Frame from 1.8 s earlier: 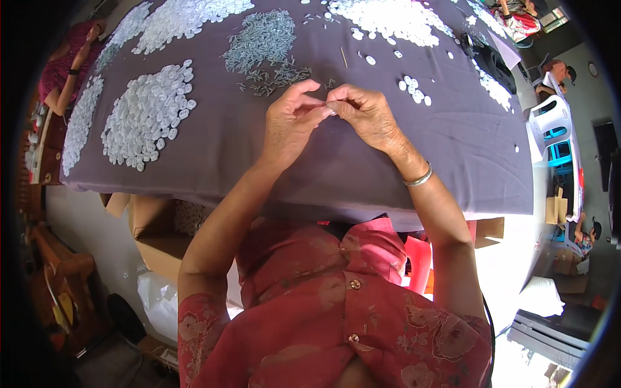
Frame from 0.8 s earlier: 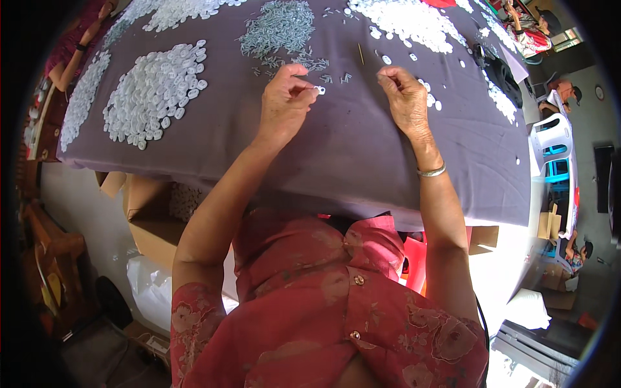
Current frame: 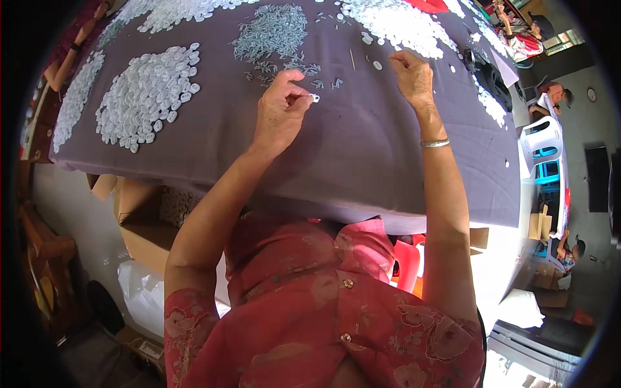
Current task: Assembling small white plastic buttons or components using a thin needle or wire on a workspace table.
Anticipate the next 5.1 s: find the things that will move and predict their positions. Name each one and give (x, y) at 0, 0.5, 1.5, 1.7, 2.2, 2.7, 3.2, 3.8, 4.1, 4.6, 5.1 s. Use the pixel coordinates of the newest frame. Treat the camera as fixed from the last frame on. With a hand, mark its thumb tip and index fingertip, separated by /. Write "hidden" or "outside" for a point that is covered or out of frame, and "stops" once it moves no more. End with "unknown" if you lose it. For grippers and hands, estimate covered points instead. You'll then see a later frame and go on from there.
white oval plastic piece: (314, 98) (309, 94) (312, 94) (313, 94) (312, 94) (318, 93) (324, 95) (327, 102) (327, 104) (326, 105) (322, 102)
small grey metal pin: hidden hidden hidden hidden hidden hidden (333, 91) (326, 92) (326, 94) (323, 97) (319, 94)
left hand: (309, 97)/(303, 79) (307, 95)/(299, 77) (307, 95)/(301, 77) (308, 95)/(302, 77) (308, 94)/(301, 78) (314, 94)/(307, 76) (319, 97)/(314, 77) (321, 103)/(319, 82) (320, 105)/(319, 83) (319, 104)/(314, 81) (316, 100)/(309, 78)
right hand: (393, 59)/(391, 57) (351, 74)/(351, 72) (345, 76)/(343, 74) (346, 75)/(343, 72) (344, 77)/(343, 73) (349, 75)/(348, 72) (338, 87)/(334, 85) (335, 91)/(327, 86) (334, 94)/(325, 88) (330, 95)/(322, 89) (326, 95)/(316, 85)

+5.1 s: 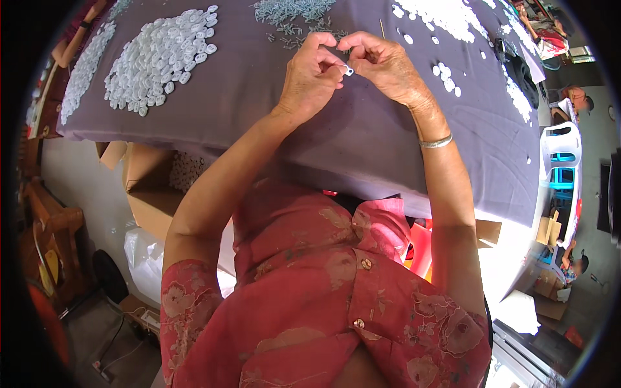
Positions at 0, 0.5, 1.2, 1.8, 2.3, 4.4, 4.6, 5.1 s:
white oval plastic piece: (408, 39) (408, 39) (386, 44) (366, 50) (357, 54) (348, 60) (353, 60) (351, 67)
left hand: (342, 68)/(335, 46) (346, 68)/(337, 45) (343, 65)/(333, 43) (348, 66)/(338, 45) (345, 68)/(336, 46) (341, 65)/(333, 44) (343, 61)/(340, 46) (347, 63)/(348, 53)
right hand: (352, 64)/(342, 53) (378, 45)/(368, 42) (404, 40)/(410, 39) (373, 47)/(366, 46) (366, 52)/(356, 48) (348, 72)/(350, 56) (353, 71)/(351, 55) (344, 77)/(345, 55)

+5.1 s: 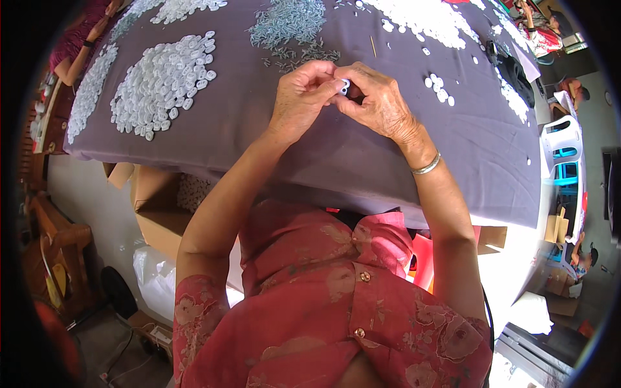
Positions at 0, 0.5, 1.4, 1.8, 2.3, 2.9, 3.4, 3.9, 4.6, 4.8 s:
white oval plastic piece: (343, 90) (345, 97) (339, 94) (286, 60) hidden hidden hidden hidden hidden hidden
white oval plastic piece: (344, 85) (345, 95) (339, 92) (286, 59) hidden hidden hidden hidden hidden hidden
white oval plastic piece: (426, 51) (426, 51) (426, 51) (426, 51) (426, 51) (426, 51) (426, 51) (426, 51) (362, 78) (344, 87)
left hand: (341, 82)/(342, 71) (339, 89)/(352, 75) (339, 87)/(347, 70) (280, 53)/(282, 52) (152, 48)/(153, 45) (248, 54)/(255, 52) (332, 87)/(336, 88) (331, 88)/(334, 87) (340, 92)/(339, 86) (338, 91)/(334, 79)
right hand: (339, 95)/(338, 74) (333, 106)/(350, 89) (330, 101)/(347, 92) (337, 103)/(365, 101) (337, 104)/(365, 101) (436, 39)/(427, 69) (488, 64)/(482, 85) (437, 55)/(439, 53) (364, 73)/(365, 74) (348, 87)/(348, 86)

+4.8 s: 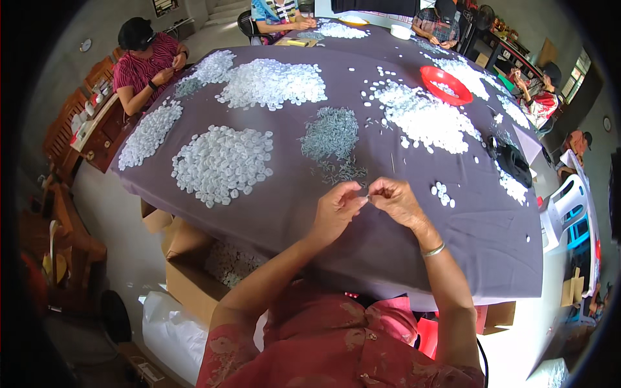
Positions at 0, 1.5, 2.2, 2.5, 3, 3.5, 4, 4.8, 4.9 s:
white oval plastic piece: (368, 198) (362, 206) (361, 195) (359, 196) (354, 198) (358, 201) stops
white oval plastic piece: hidden hidden hidden hidden (433, 190) (433, 190) (433, 190) (410, 192) (408, 194)
left hand: (363, 201)/(361, 191) (358, 202)/(360, 187) (359, 200)/(356, 181) (356, 199)/(350, 180) (352, 200)/(348, 180) (353, 200)/(350, 181) stops
right hand: (371, 198)/(371, 197) (366, 205)/(361, 201) (368, 193)/(364, 193) (365, 196)/(363, 196) (359, 196)/(358, 197) (443, 179)/(444, 176) (421, 186)/(421, 184) (412, 189)/(415, 187) (410, 191)/(414, 189)

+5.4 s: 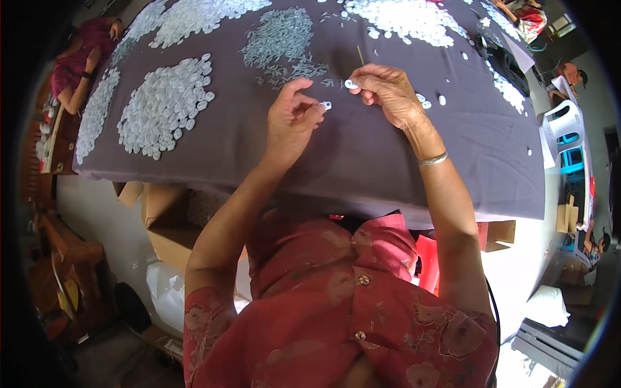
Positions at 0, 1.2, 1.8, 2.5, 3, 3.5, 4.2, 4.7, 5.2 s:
white oval plastic piece: (326, 106) (325, 108) (308, 100) (311, 99) (329, 111) stops
white oval plastic piece: (351, 84) (382, 87) stops
left hand: (325, 107)/(314, 84) (323, 109)/(313, 85) (306, 101)/(298, 80) (310, 100)/(299, 80) (326, 112)/(318, 89) (327, 110)/(317, 84) (330, 114)/(323, 87) (330, 114)/(322, 86) (329, 113)/(317, 84)
right hand: (356, 80)/(352, 80) (366, 75)/(363, 76) (352, 74)/(351, 74) (349, 74)/(348, 71) (356, 76)/(353, 75) (337, 94)/(335, 95) (332, 103)/(331, 104) stops

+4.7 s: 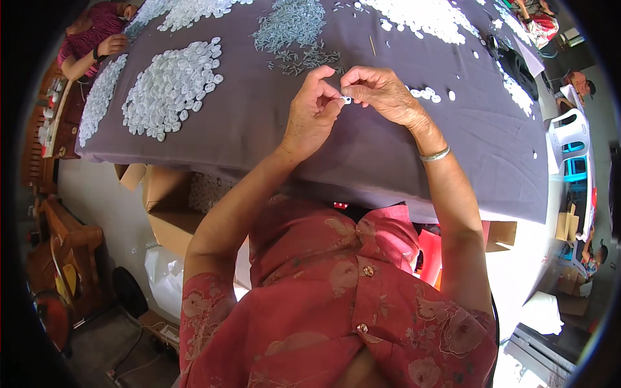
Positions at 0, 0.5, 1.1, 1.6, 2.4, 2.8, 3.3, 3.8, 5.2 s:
white oval plastic piece: (394, 78) (394, 78) (394, 78) hidden hidden (349, 81) (344, 86) (345, 87) (341, 91)
right hand: (345, 90)/(345, 92) (342, 91)/(342, 93) (339, 89)/(342, 92) (384, 63)/(377, 59) (392, 83)/(398, 82) (354, 77)/(351, 76) (349, 81)/(348, 82) (348, 81)/(347, 82) (347, 88)/(345, 86)

